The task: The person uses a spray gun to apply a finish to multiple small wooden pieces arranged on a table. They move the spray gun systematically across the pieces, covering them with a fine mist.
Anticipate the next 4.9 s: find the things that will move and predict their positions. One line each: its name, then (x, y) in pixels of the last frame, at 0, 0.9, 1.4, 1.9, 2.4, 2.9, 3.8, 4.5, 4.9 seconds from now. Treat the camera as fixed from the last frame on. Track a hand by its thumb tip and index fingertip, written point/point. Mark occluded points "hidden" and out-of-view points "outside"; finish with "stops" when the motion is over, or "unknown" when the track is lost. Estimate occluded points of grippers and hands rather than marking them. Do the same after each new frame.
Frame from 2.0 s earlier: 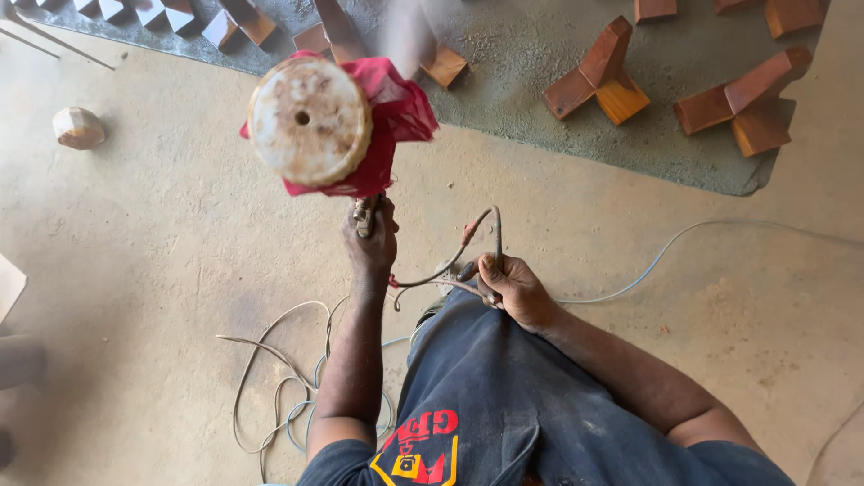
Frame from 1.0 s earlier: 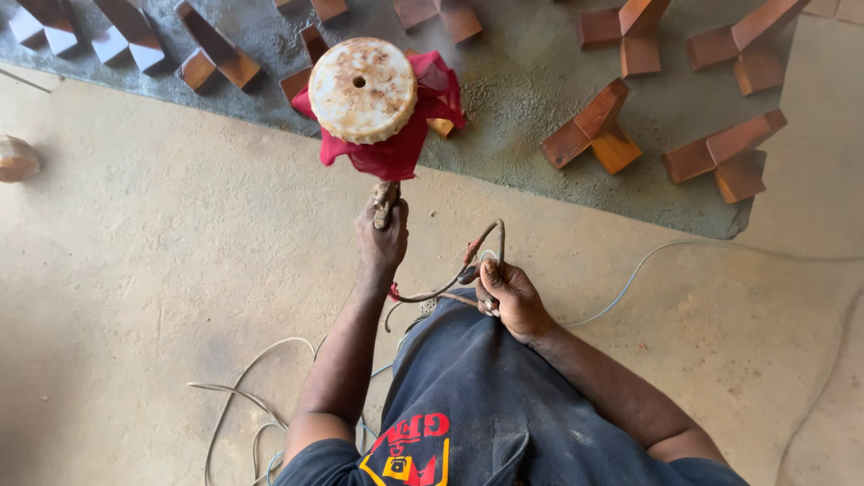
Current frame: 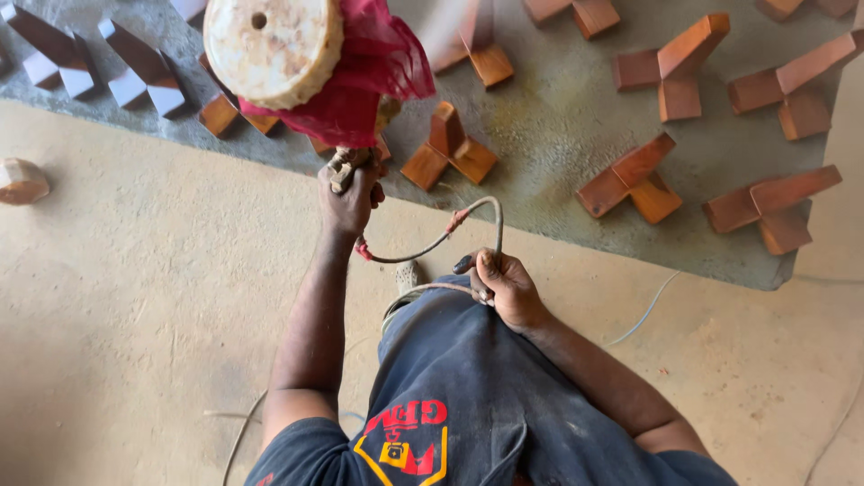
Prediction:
spray gun with white cup and red cloth: (319, 78) (300, 73) (310, 73) (331, 18) (364, 4) outside outside outside outside
air hose with red tape: (486, 201) (411, 196) (409, 200) (450, 172) (475, 157) (462, 128) (423, 111) (415, 110) (417, 87)
left hand: (367, 166)/(375, 164) (310, 153)/(324, 165) (312, 159)/(319, 168) (344, 107)/(355, 113) (374, 92)/(380, 105) (357, 45)/(364, 52) (298, 14)/(308, 29) (306, 26)/(313, 46) outside
right hand: (483, 255)/(464, 273) (424, 244)/(411, 259) (424, 242)/(407, 255) (443, 226)/(424, 239) (464, 206)/(453, 226) (449, 179)/(431, 192) (426, 165)/(412, 183) (421, 159)/(404, 172) (409, 149)/(396, 168)

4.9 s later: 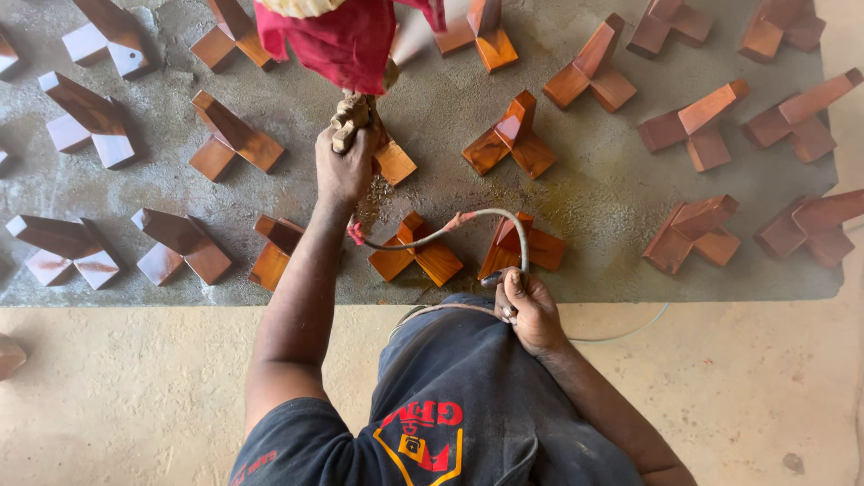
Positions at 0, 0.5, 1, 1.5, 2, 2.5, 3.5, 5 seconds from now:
spray gun with white cup and red cloth: (346, 59) (370, 12) outside outside outside outside outside hidden
air hose with red tape: (502, 212) (503, 209) (591, 197) (651, 191) (642, 176) (668, 171) (673, 167) (639, 129)
left hand: (366, 127)/(375, 137) (377, 99)/(386, 110) (481, 30)/(479, 47) (517, 19)/(516, 36) (496, 1)/(488, 21) (539, 13)/(537, 23) (603, 26)/(584, 28) unknown
right hand: (513, 274)/(499, 292) (512, 271)/(502, 289) (592, 269)/(578, 290) (664, 263)/(651, 286) (670, 241)/(642, 258) (690, 235)/(674, 255) (689, 230)/(686, 251) (668, 209)/(644, 221)

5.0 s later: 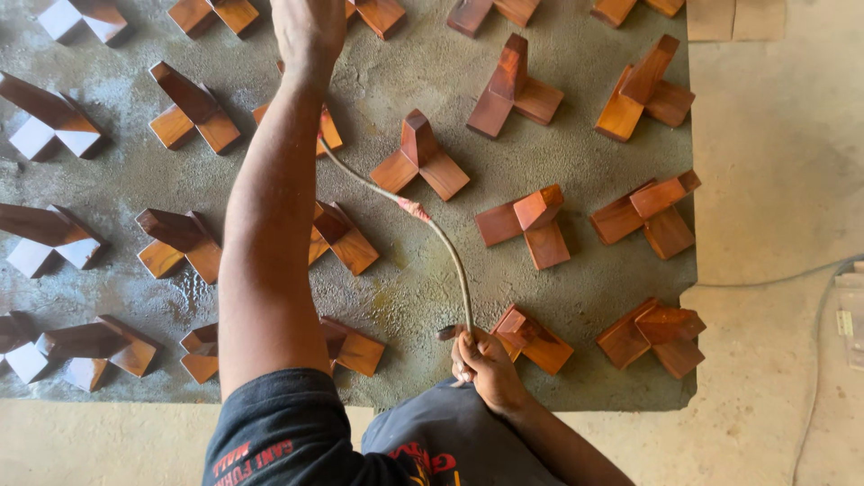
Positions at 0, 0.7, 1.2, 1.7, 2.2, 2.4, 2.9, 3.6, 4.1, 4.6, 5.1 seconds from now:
spray gun with white cup and red cloth: hidden hidden (223, 12) outside outside outside outside outside outside outside outside
air hose with red tape: (445, 240) (433, 221) (429, 228) (443, 222) (451, 235) (452, 240) (482, 234) (493, 238) (504, 238) (528, 251) (517, 249)
right hand: (463, 336)/(445, 343) (460, 330)/(448, 336) (458, 329)/(456, 336) (461, 333)/(449, 333) (463, 335)/(456, 337) (460, 338)/(453, 339) (468, 335)/(466, 346) (467, 336)/(457, 343) (479, 343)/(469, 353) (495, 340)/(488, 353) (497, 336)/(482, 346)

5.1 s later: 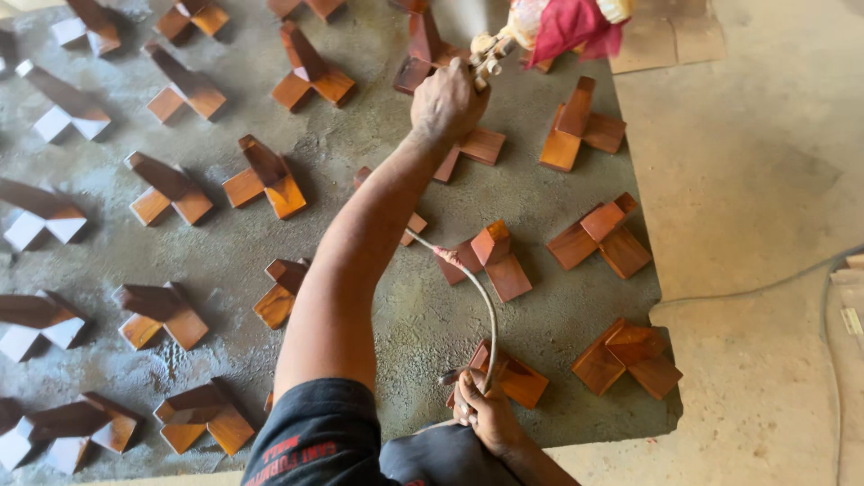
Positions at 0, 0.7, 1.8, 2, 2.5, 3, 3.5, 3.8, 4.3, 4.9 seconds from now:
spray gun with white cup and red cloth: (529, 30) (362, 37) (318, 124) (327, 118) (363, 119) (340, 245) (382, 288) (394, 296) (382, 296) (387, 297)
air hose with red tape: (478, 286) (461, 285) (473, 328) (475, 325) (519, 339) (553, 375) (558, 443) (556, 442) stops
left hand: (483, 69)/(462, 80) (362, 84)/(359, 88) (331, 209)/(333, 219) (338, 200)/(340, 209) (387, 211)/(391, 211) (403, 319)/(398, 291) (433, 384)/(438, 342) (439, 390)/(444, 349) (427, 388)/(434, 352) (429, 388)/(435, 352)
right hand: (467, 376)/(454, 387) (452, 377)/(449, 386) (466, 409)/(458, 425) (465, 414)/(456, 424) (488, 431)/(482, 441) (496, 455)/(486, 467) outside outside/(457, 484) stops

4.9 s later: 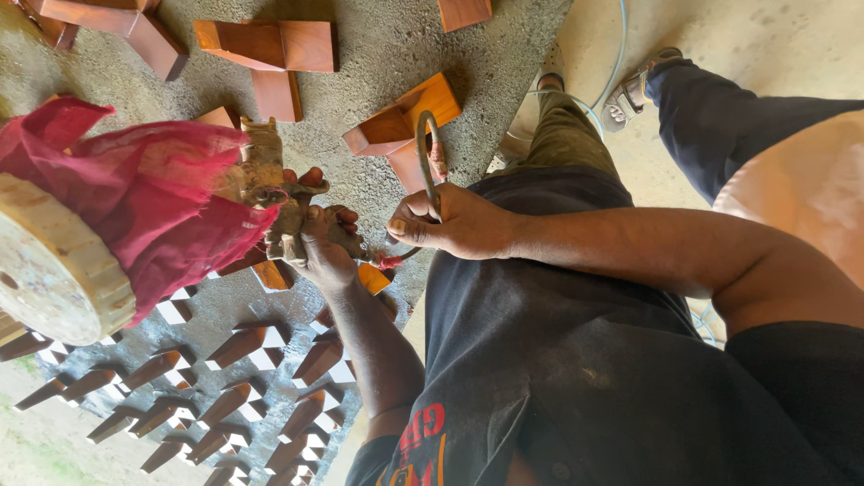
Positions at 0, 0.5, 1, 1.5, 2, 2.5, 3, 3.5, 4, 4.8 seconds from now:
spray gun with white cup and red cloth: (149, 213) (156, 213) (170, 194) (76, 194) (13, 96) outside outside (14, 109) (54, 147) (35, 163)
air hose with red tape: (427, 116) (428, 115) (423, 97) (360, 36) (331, 17) (306, 6) (294, 9) (304, 30) stops
left hand: (312, 210)/(286, 182) (310, 208)/(283, 178) (308, 196)/(313, 181) (200, 183)/(205, 185) (36, 89)/(48, 105) outside outside (48, 118)/(81, 127) (112, 158)/(140, 158) (109, 173)/(129, 168)
right hand: (394, 231)/(399, 241) (393, 230)/(396, 239) (416, 204)/(422, 216) (437, 112)/(452, 136) (429, 81)/(452, 96) (410, 59)/(429, 70) (402, 47)/(420, 66) (393, 43)/(415, 66) (387, 48)/(406, 78) (391, 47)/(408, 74)

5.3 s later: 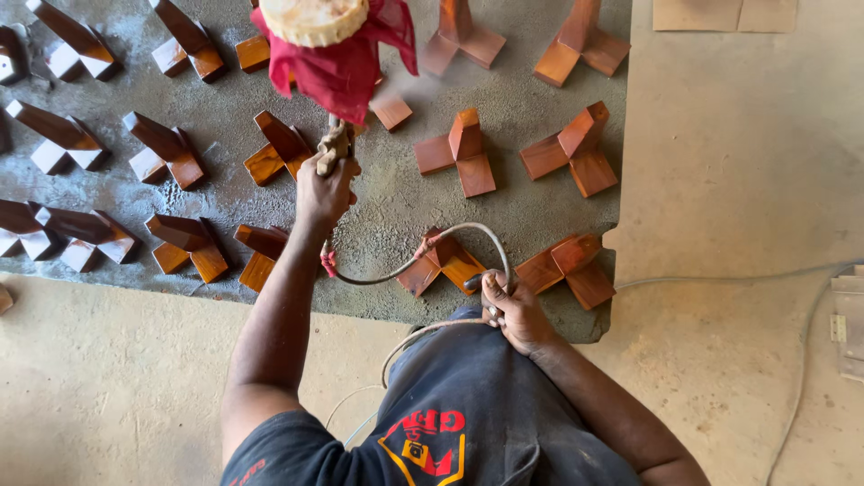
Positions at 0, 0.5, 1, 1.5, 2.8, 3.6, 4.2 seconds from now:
spray gun with white cup and red cloth: (337, 73) (352, 110) (355, 120) (444, 89) (488, 86) (362, 117) (301, 200)
air hose with red tape: (478, 227) (506, 252) (501, 257) (524, 247) (566, 243) (512, 244) (456, 270)
left hand: (351, 156)/(354, 167) (371, 188)/(374, 196) (374, 203)/(377, 208) (423, 157)/(413, 148) (471, 153)/(460, 143) (379, 177)/(380, 175) (338, 264)/(341, 261)
right hand: (489, 277)/(478, 290) (504, 308)/(489, 318) (496, 311)/(489, 321) (513, 308)/(506, 321) (544, 306)/(526, 318) (495, 307)/(484, 319) (460, 313)/(453, 321)

